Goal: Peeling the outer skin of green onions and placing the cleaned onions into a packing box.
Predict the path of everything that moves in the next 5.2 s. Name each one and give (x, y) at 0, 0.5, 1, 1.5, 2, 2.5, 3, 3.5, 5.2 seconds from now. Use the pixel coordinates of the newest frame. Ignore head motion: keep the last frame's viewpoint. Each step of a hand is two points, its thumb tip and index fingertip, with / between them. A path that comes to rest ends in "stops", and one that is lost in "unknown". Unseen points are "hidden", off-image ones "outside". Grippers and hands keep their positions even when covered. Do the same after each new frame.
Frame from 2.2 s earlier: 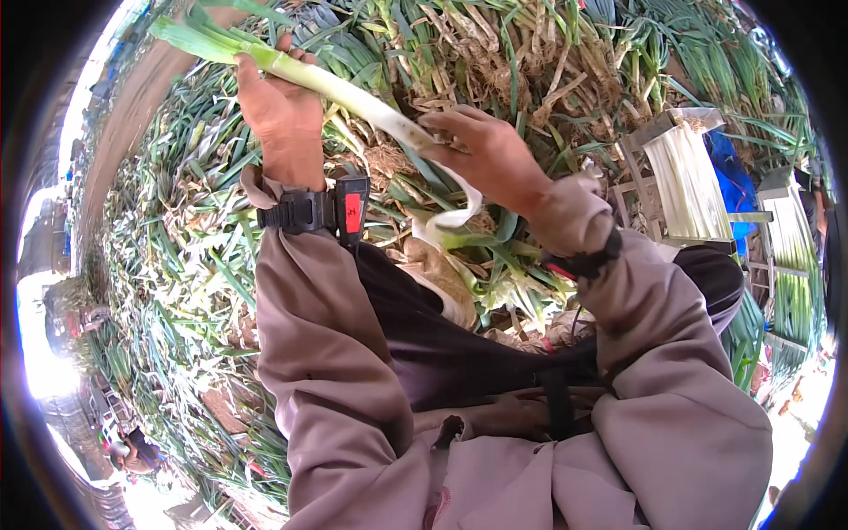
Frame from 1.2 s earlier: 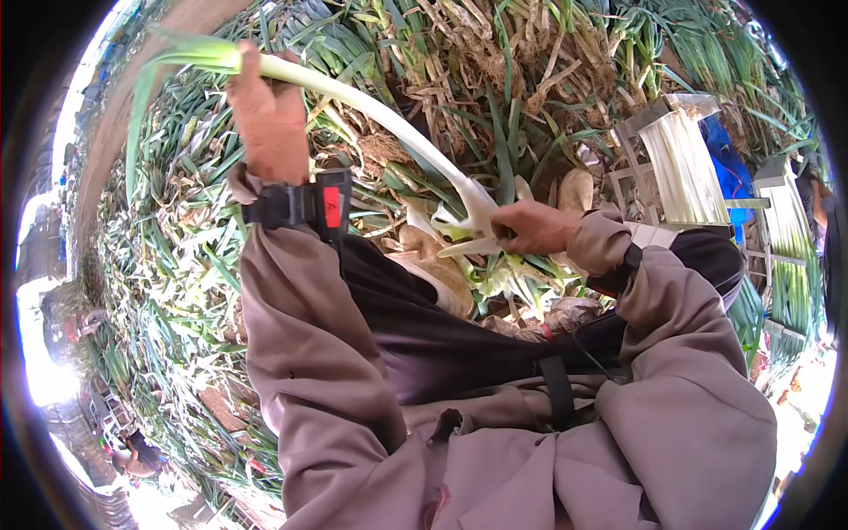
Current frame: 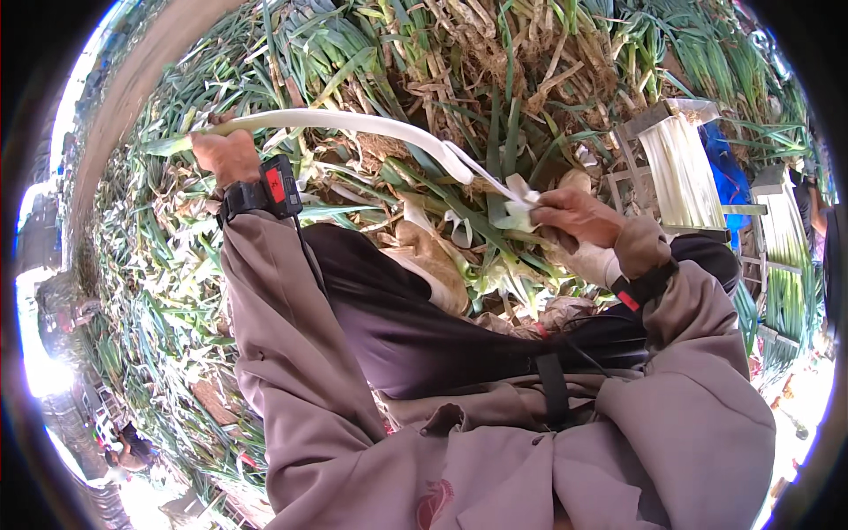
long slender green onion: (347, 121) (350, 76) (605, 19) (723, 167) (744, 219) (736, 205) (727, 199) hidden hidden
left hand: (191, 134)/(207, 124) (216, 94)/(213, 109) outside/(448, 0) (508, 43)/(516, 53) (610, 113)/(606, 117) (666, 164)/(661, 168) (622, 148)/(618, 154) (629, 69)/(621, 75) (229, 68)/(254, 51)
right hand: (535, 213)/(536, 225) (479, 243)/(479, 216) outside unknown

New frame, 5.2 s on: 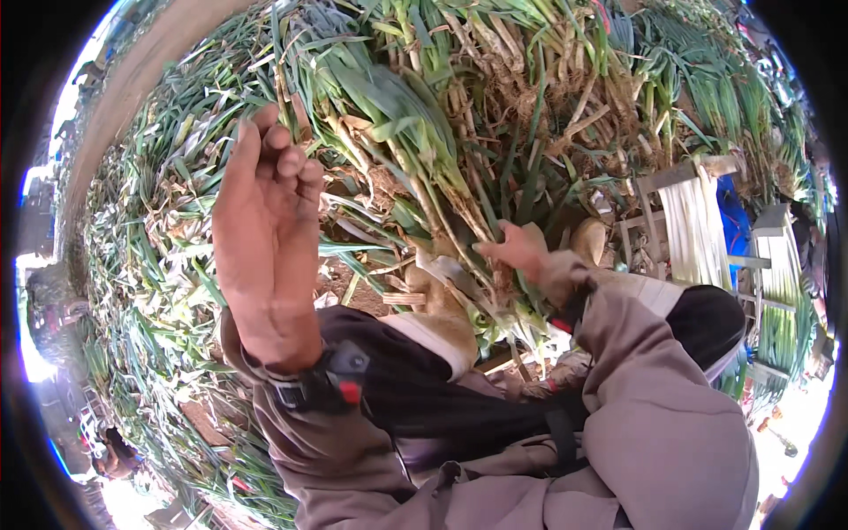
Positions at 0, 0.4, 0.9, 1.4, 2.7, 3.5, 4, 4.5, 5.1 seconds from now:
thick green onion with fanned leaves: (457, 192) (518, 104) (510, 137) (469, 172) (475, 152) (449, 156) (460, 140) (445, 148) (414, 148)
left hand: (243, 137)/(274, 114) (319, 82)/(341, 80) (362, 72)/(372, 78) (393, 46)/(402, 35) (414, 64)/(414, 50) (269, 62)/(371, 12) (320, 49)/(387, 36) (369, 39)/(397, 31) outside
right hand: (480, 232)/(487, 228) (544, 174)/(548, 159) (551, 214)/(558, 199) (518, 204)/(518, 159) (481, 116)/(484, 93) (555, 172)/(559, 171) (461, 150)/(463, 128) (455, 107)/(447, 104) (565, 270)/(565, 257)

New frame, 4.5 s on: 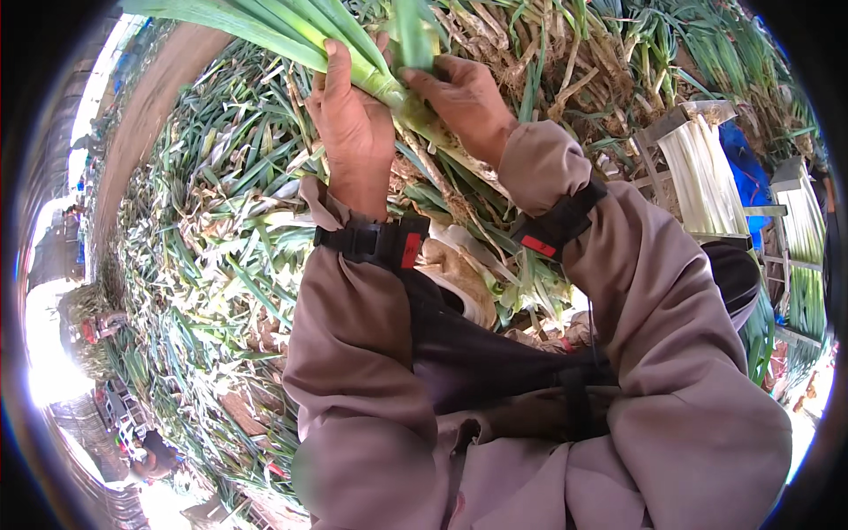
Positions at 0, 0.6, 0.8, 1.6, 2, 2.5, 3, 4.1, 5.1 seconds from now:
thick green onion with fanned leaves: (417, 117) (391, 119) (423, 116) (387, 102) (380, 123) (394, 126) (396, 147) (358, 107) (472, 101)
left hand: (325, 45)/(351, 34) (286, 21)/(318, 12) (339, 18)/(356, 13) (297, 16)/(299, 14) (284, 42)/(279, 40) (287, 71)/(313, 62) (298, 80)/(309, 79) (242, 103)/(253, 96) (399, 14)/(398, 11)
right hand: (407, 80)/(408, 80) (563, 223)/(563, 212) (457, 134)/(455, 92) (515, 257)/(516, 247) (509, 254)/(508, 232) (513, 194)/(492, 179) (536, 262)/(545, 250) (482, 174)/(487, 151) (490, 105)/(490, 63)

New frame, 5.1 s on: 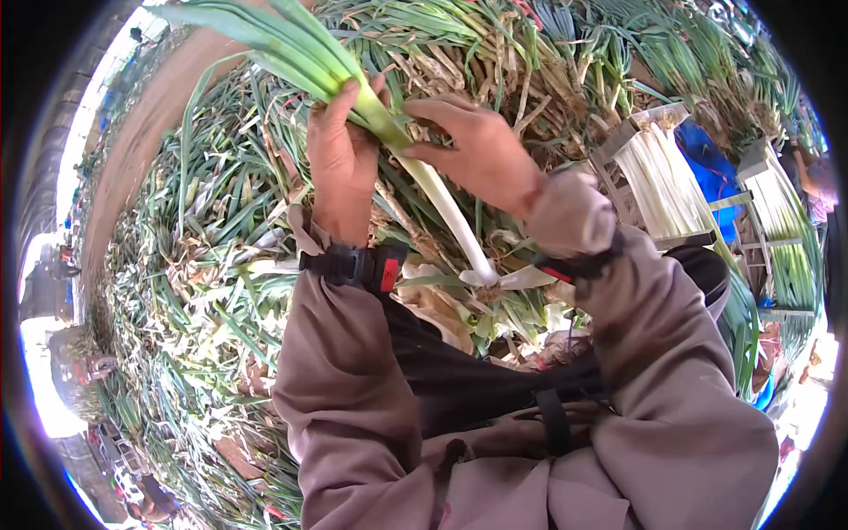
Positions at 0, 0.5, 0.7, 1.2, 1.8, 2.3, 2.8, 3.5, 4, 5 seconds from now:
thick green onion with fanned leaves: (408, 156) (394, 175) (403, 167) (381, 170) (416, 166) (418, 163) (404, 178) (393, 151) (314, 181) (358, 149)
left hand: (343, 85)/(344, 79) (349, 96)/(341, 84) (354, 94)/(338, 84) (335, 97)/(317, 85) (382, 106)/(379, 90) (387, 96)/(373, 85) (366, 90)/(376, 85) (321, 83)/(320, 76) (234, 125)/(228, 119) (287, 113)/(292, 107)
right hand: (421, 158)/(419, 121) (386, 165)/(394, 149) (401, 155)/(411, 141) (430, 130)/(433, 99) (406, 147)/(410, 137) (409, 142)/(412, 135) (396, 154)/(405, 147) (446, 164)/(450, 163) (505, 278)/(503, 271) (371, 177)/(379, 163)

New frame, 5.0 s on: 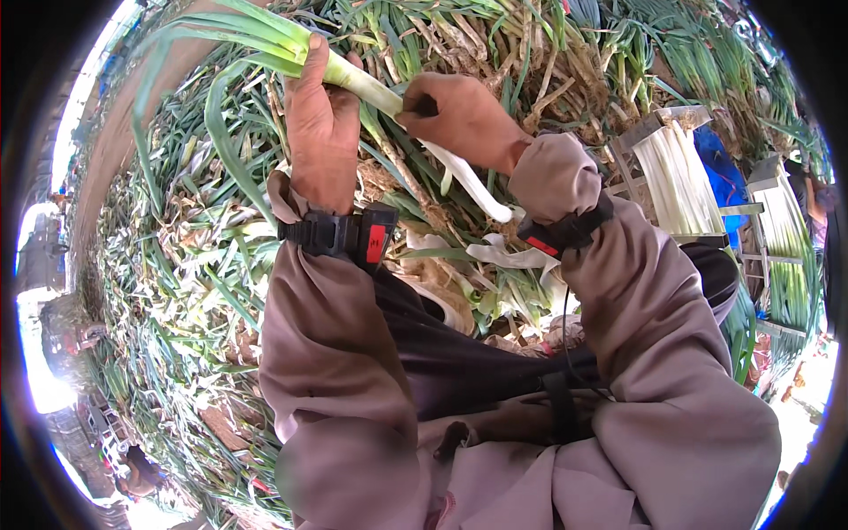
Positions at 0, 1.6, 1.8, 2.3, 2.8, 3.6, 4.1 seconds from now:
thick green onion with fanned leaves: (384, 99) (319, 84) (374, 75) (562, 57) (643, 137) (689, 206) (693, 215)
left hand: (305, 53)/(311, 49) (231, 104)/(249, 93) (273, 74)/(289, 65) (476, 56)/(501, 63) (552, 102)/(552, 109) (683, 152)/(671, 156) (678, 155)/(669, 152)
right hand: (397, 131)/(406, 116) (596, 198)/(588, 177) (511, 188)/(504, 166) (564, 39)/(547, 48) unknown

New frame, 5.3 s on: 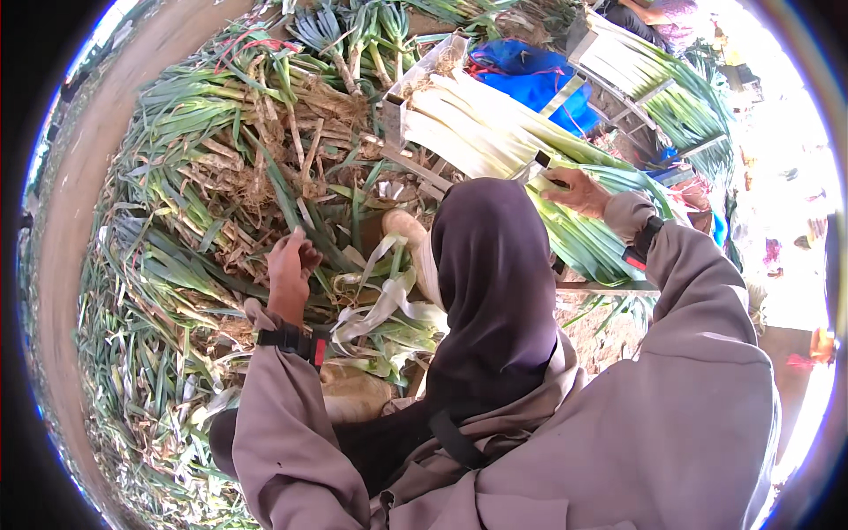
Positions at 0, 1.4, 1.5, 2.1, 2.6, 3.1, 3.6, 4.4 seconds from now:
left hand: (298, 228)/(301, 235) (431, 100)/(433, 117) (430, 99)/(430, 116) (439, 115)/(435, 126) (435, 116)/(433, 126) (406, 131)/(402, 144) (110, 277)/(122, 260) (125, 410)/(125, 392)
right hand: (541, 195)/(543, 178) (545, 184)/(537, 169) (543, 184)/(535, 169) (531, 190)/(538, 173) (548, 201)/(557, 195) (546, 205)/(555, 194) (483, 54)/(468, 51) (225, 337)/(237, 338)

